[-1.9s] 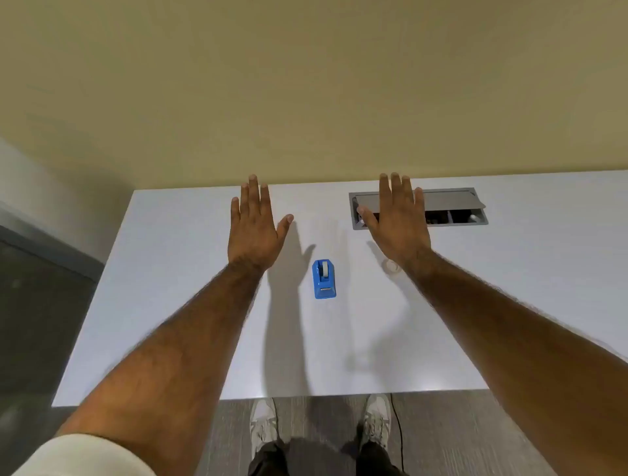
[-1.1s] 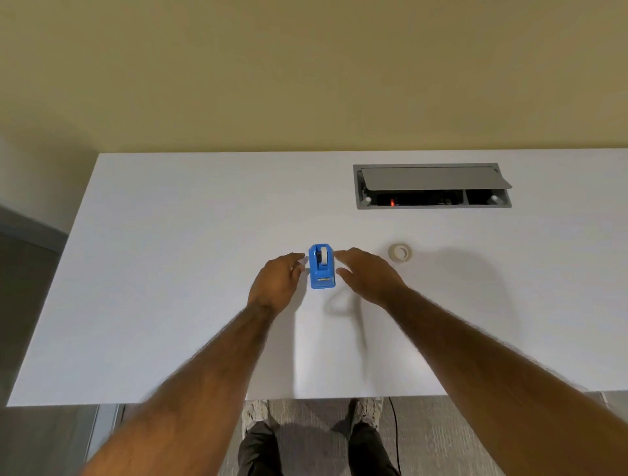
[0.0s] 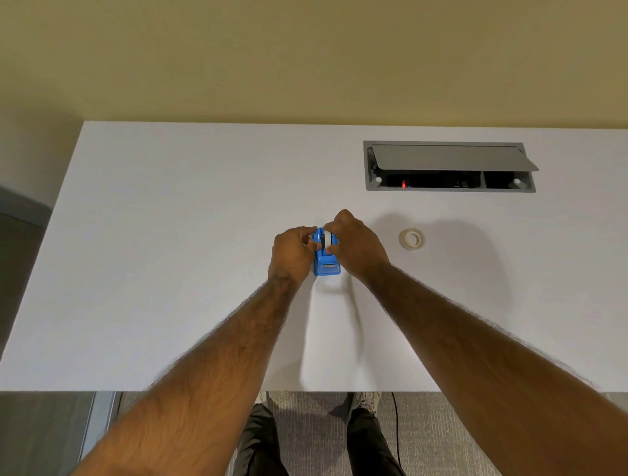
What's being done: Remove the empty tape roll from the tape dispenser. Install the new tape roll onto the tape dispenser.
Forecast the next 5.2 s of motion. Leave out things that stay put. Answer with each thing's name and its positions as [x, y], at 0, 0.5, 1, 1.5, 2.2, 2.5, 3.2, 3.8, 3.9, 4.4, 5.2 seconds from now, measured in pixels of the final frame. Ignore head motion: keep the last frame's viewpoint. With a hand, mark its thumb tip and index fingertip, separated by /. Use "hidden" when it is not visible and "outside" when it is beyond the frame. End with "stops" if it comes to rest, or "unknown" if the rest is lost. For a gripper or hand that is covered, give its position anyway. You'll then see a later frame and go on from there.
thin white empty tape roll: [328, 239] [327, 238] [330, 226] [325, 201] [322, 200] [324, 197] [321, 193] [324, 191] stops
small black spindle: [323, 240] [322, 238] [325, 224] [331, 199] [329, 200] [330, 198] [329, 195] [356, 214] [359, 218] [357, 220] [330, 214]
left hand: [315, 242]/[317, 233] [316, 243]/[315, 229] [319, 226]/[321, 217] [309, 194]/[318, 204] [319, 197]/[320, 204] [319, 198]/[318, 198] [317, 202]/[316, 202] [328, 198]/[320, 182] [328, 199]/[319, 182] [325, 187]/[321, 177] [323, 218]/[326, 212]
right hand: [328, 246]/[328, 230] [328, 243]/[329, 230] [328, 232]/[327, 211] [328, 206]/[332, 189] [330, 202]/[332, 193] [329, 201]/[333, 195] [324, 202]/[331, 199] [355, 222]/[362, 220] [358, 224]/[365, 223] [356, 227]/[364, 228] [350, 221]/[348, 221]

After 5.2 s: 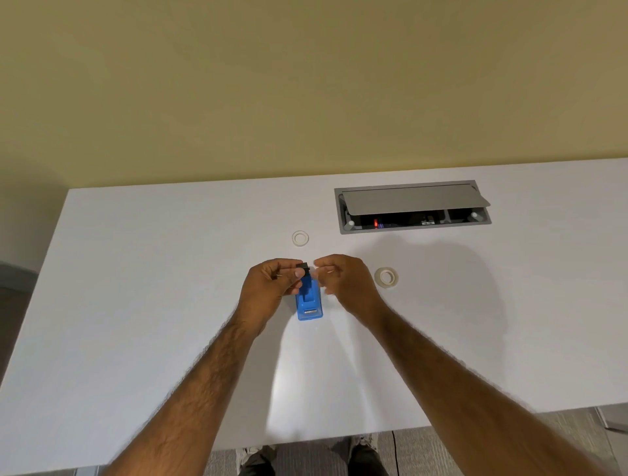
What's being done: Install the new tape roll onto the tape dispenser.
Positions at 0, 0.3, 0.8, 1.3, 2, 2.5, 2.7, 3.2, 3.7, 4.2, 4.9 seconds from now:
small black spindle: [304, 269] [293, 275] [299, 281] [296, 267] [295, 264] [298, 267] [297, 269] [299, 277] [310, 282] [303, 284] [302, 287]
full beige tape roll: [386, 277] [386, 277] [378, 281] [312, 269] [302, 264] [305, 265] [304, 265] [306, 275] [315, 279] [307, 281] [306, 285]
left hand: [299, 273]/[302, 266] [287, 275]/[289, 272] [293, 282]/[295, 277] [291, 274]/[294, 264] [293, 272]/[297, 260] [293, 271]/[296, 261] [302, 287]/[294, 240] [307, 294]/[300, 262] [295, 304]/[287, 275] [297, 296]/[293, 280] [307, 300]/[297, 275]
right hand: [325, 272]/[323, 271] [391, 289]/[383, 263] [381, 288]/[371, 272] [313, 282]/[310, 251] [302, 279]/[299, 247] [304, 276]/[301, 245] [304, 275]/[300, 248] [304, 290]/[298, 264] [315, 292]/[311, 270] [307, 293]/[305, 274] [308, 296]/[307, 270]

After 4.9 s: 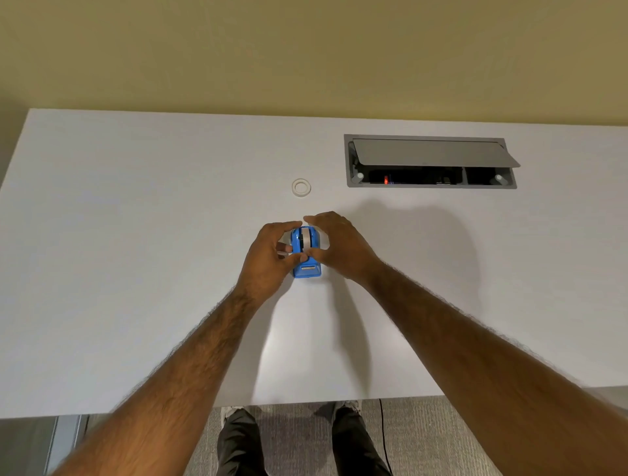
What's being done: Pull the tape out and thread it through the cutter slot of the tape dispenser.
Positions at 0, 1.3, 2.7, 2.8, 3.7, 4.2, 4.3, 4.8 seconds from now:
right hand: [307, 250]/[308, 221] [305, 228]/[308, 230] [307, 223]/[312, 228] [308, 222]/[313, 227] [309, 229]/[314, 229] [305, 223]/[313, 227] stops

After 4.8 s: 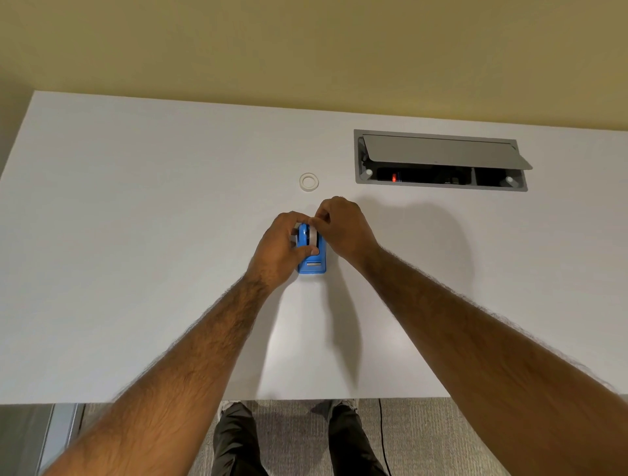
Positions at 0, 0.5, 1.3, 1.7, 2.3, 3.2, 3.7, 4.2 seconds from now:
right hand: [313, 216]/[319, 222] [314, 228]/[322, 227] [317, 219]/[321, 222] [316, 233]/[323, 230] [314, 227]/[322, 226] [315, 237]/[322, 227] [315, 228]/[320, 228] [316, 227]/[322, 231]

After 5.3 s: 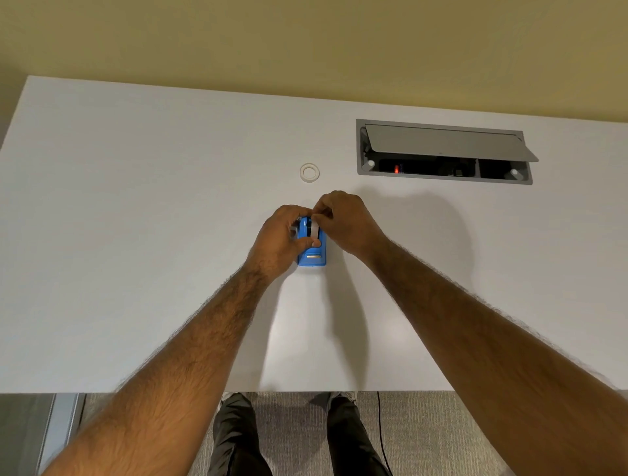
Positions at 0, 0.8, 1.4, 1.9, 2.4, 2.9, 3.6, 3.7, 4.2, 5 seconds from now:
right hand: [315, 213]/[318, 215] [317, 240]/[316, 222] [318, 226]/[321, 224] [316, 218]/[322, 222] [318, 217]/[323, 223] [316, 212]/[322, 220] [317, 219]/[323, 222] stops

